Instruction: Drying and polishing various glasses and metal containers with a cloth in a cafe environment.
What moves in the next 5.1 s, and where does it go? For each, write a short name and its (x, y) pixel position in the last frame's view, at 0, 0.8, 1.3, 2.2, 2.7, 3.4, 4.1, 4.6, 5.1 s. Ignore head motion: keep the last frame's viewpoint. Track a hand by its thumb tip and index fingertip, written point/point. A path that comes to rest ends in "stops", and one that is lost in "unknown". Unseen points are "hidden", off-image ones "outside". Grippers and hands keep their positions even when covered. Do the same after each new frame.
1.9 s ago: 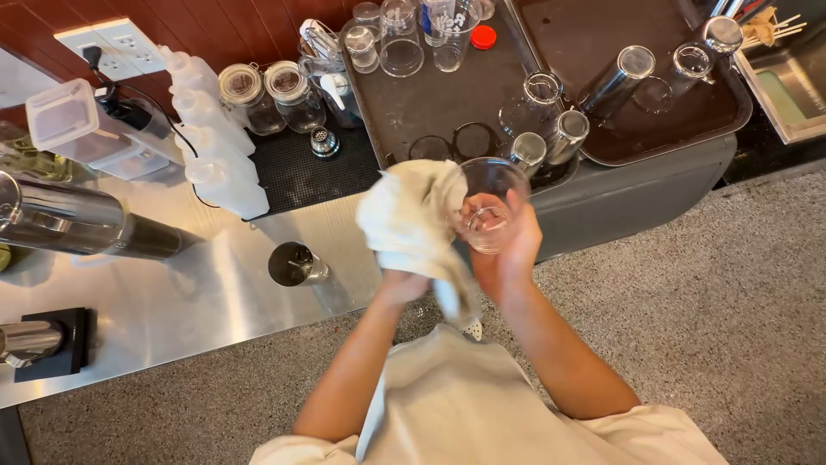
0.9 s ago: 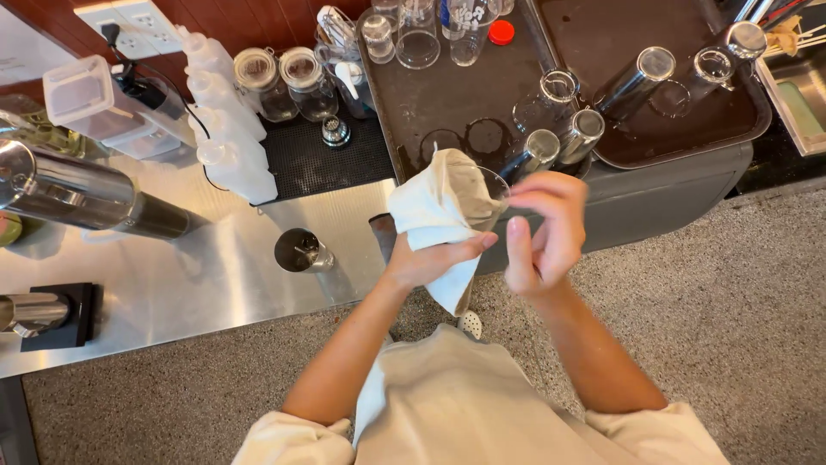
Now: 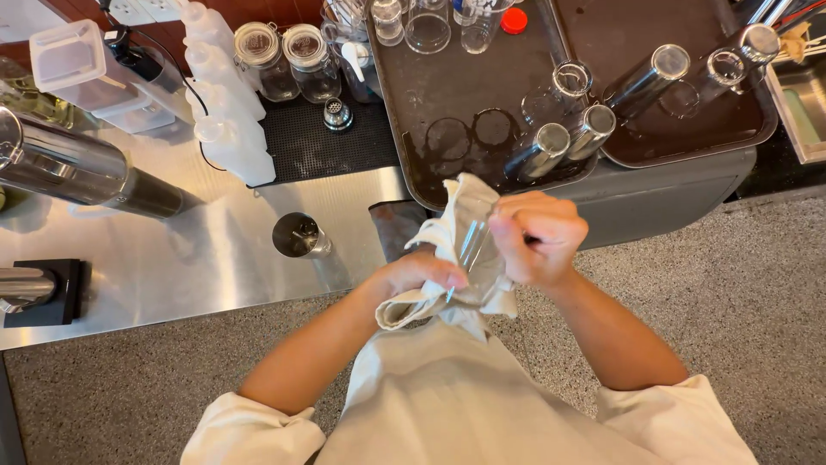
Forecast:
white cloth: (441, 252) (366, 183) (239, 73) outside outside outside (512, 206) (467, 132) (474, 157)
clear drinking glass: (475, 252) (471, 228) (383, 26) outside outside hidden hidden hidden hidden
clear drinking glass: (559, 94) (559, 94) (559, 94) hidden hidden hidden hidden (600, 61) (542, 135)
left hand: (459, 286)/(469, 283) (379, 170)/(383, 160) (364, 131)/(300, 66) outside outside outside (499, 216)/(506, 194) (449, 124)/(453, 108) (510, 214)/(514, 186)
right hand: (497, 210)/(520, 246) (532, 177)/(515, 238) outside outside outside outside (563, 132)/(594, 84) (578, 86)/(622, 44) (536, 124)/(533, 104)

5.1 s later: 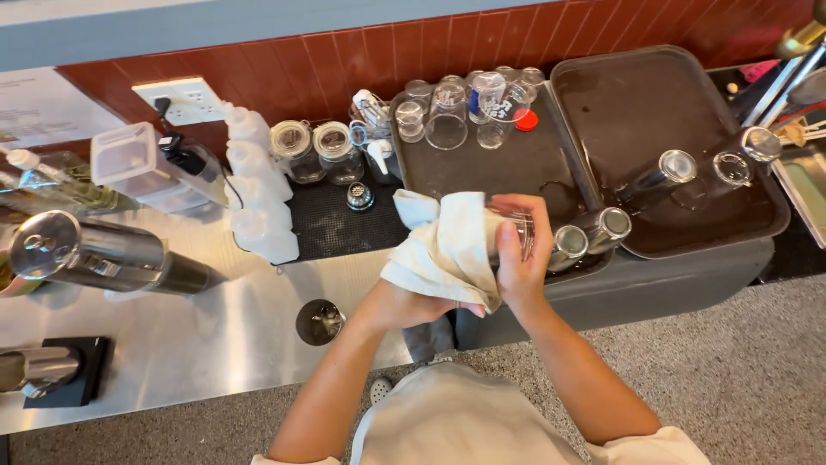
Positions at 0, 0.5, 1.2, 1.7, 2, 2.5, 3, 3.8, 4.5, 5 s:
white cloth: (445, 252) (436, 290) (445, 295) (380, 276) (410, 287) (419, 360) (511, 441) outside outside outside
clear drinking glass: (506, 236) (448, 254) (469, 251) (519, 225) (476, 269) (479, 352) (540, 404) outside outside outside
left hand: (481, 307)/(483, 282) (444, 316)/(459, 296) (459, 329)/(482, 312) (391, 304)/(420, 260) (459, 336)/(440, 259) (471, 398)/(470, 349) outside/(549, 435) outside outside outside
right hand: (503, 222)/(502, 202) (458, 217)/(437, 234) (480, 228)/(462, 233) (516, 192)/(482, 200) (489, 251)/(467, 236) (437, 415)/(460, 400) outside outside outside outside

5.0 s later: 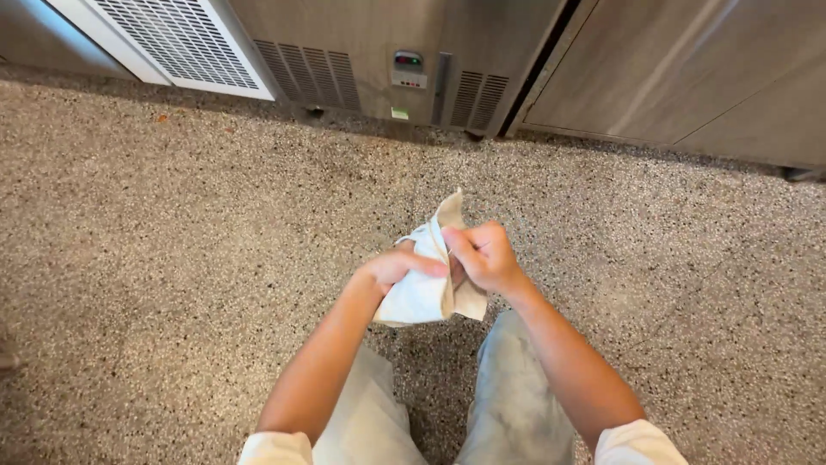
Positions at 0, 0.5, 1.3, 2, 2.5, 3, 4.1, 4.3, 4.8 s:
white cloth: (429, 278) (445, 205) (393, 230) hidden hidden hidden hidden hidden hidden
clear drinking glass: (454, 265) (444, 243) (421, 199) hidden hidden hidden hidden hidden hidden
left hand: (443, 271)/(453, 254) (470, 242)/(470, 217) (382, 184)/(393, 186) unknown
right hand: (450, 236)/(453, 265) (482, 167)/(475, 201) (452, 191)/(456, 232) unknown

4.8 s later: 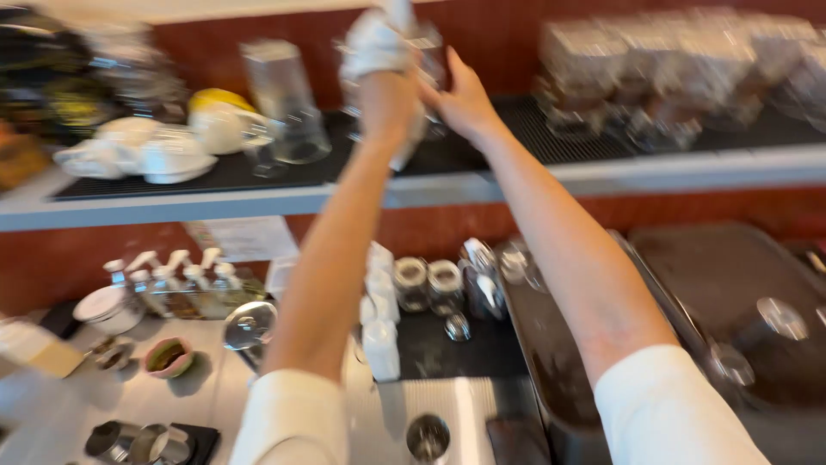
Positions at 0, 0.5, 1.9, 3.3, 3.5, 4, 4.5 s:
white cloth: (381, 49) (499, 295) (697, 389) (687, 442) (683, 413) (718, 448) (662, 384)
steel shaker tin: (672, 346) (672, 346) (775, 393) (757, 439) (753, 424) (742, 445) outside
left hand: (412, 51)/(399, 38) (536, 318)/(534, 302) outside/(751, 435) outside outside outside outside/(689, 444)
right hand: (419, 83)/(437, 49) (539, 359)/(554, 311) (784, 402)/(783, 384) (769, 397)/(737, 402) (764, 391)/(727, 394) (756, 414)/(722, 424) (806, 454)/(755, 457)

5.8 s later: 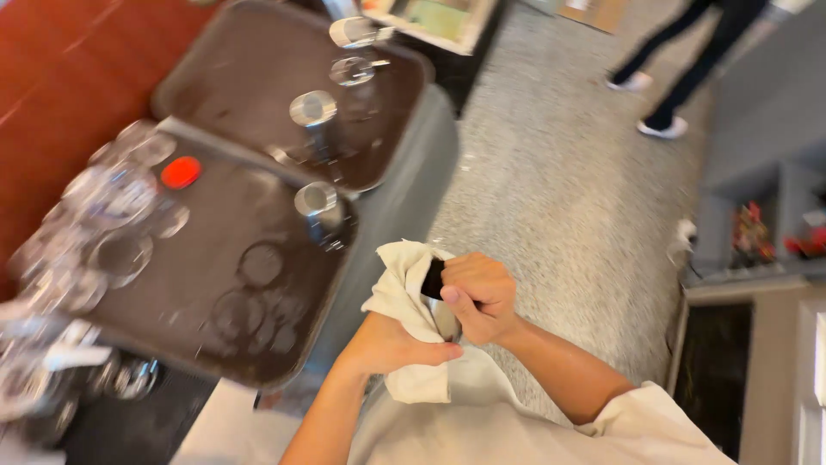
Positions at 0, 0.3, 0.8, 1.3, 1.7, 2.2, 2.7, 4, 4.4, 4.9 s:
white cloth: (407, 304) (347, 353) (279, 377) (193, 440) (96, 437) (74, 402) (22, 443) (369, 270) (348, 258) (365, 290)
steel shaker tin: (441, 297) (366, 314) (316, 318) (314, 283) (214, 324) (162, 382) hidden (98, 413) stops
steel shaker tin: (321, 213) (321, 213) (321, 213) (321, 213) (321, 213) (321, 213) (321, 213) (361, 224) (364, 217) (361, 257)
left hand: (452, 354)/(441, 268) (381, 376)/(352, 290) (272, 376)/(275, 345) (255, 403)/(224, 405) (154, 401)/(121, 407) (117, 390)/(108, 399) (69, 431)/(46, 428) (404, 288)/(375, 247) (367, 256)/(348, 233) (384, 319)/(381, 298)
right hand: (446, 288)/(468, 304) (356, 300)/(388, 314) (306, 285)/(334, 310) (277, 249)/(267, 269) (195, 309)/(190, 334) (133, 363)/(133, 382) (150, 433)/(145, 428) (357, 187)/(349, 189) (355, 220)/(343, 189) (345, 218)/(343, 238)

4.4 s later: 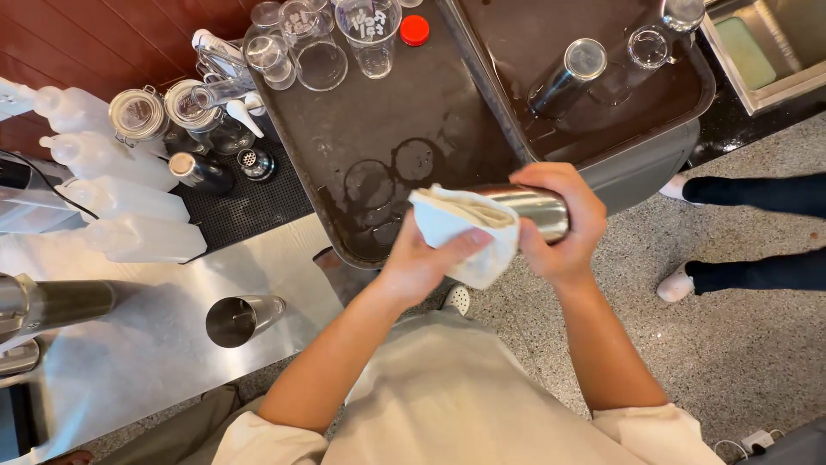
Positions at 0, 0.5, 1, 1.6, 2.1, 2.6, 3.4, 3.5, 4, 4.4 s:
white cloth: (467, 230) (448, 261) (495, 242) (624, 222) (622, 202) (640, 172) (567, 198) (566, 202) (428, 165) (231, 163)
steel shaker tin: (519, 213) (468, 234) (499, 212) (630, 200) (674, 208) (712, 176) (648, 202) (651, 207) (546, 198) (329, 168)
left hand: (484, 243)/(484, 210) (442, 296)/(455, 278) (510, 261)/(517, 239) (637, 246)/(661, 222) (657, 275)/(676, 257) (681, 240)/(677, 212) (584, 191)/(587, 188) (574, 182)/(583, 185) (424, 218)/(434, 191) (320, 198)/(263, 170)
right hand: (511, 210)/(521, 173) (487, 191)/(469, 204) (518, 173)/(502, 180) (668, 179)/(640, 176) (654, 199)/(617, 194) (713, 206)/(723, 185) (711, 198)/(667, 236) (708, 193)/(665, 233) (566, 161)/(552, 160) (366, 132)/(334, 142)

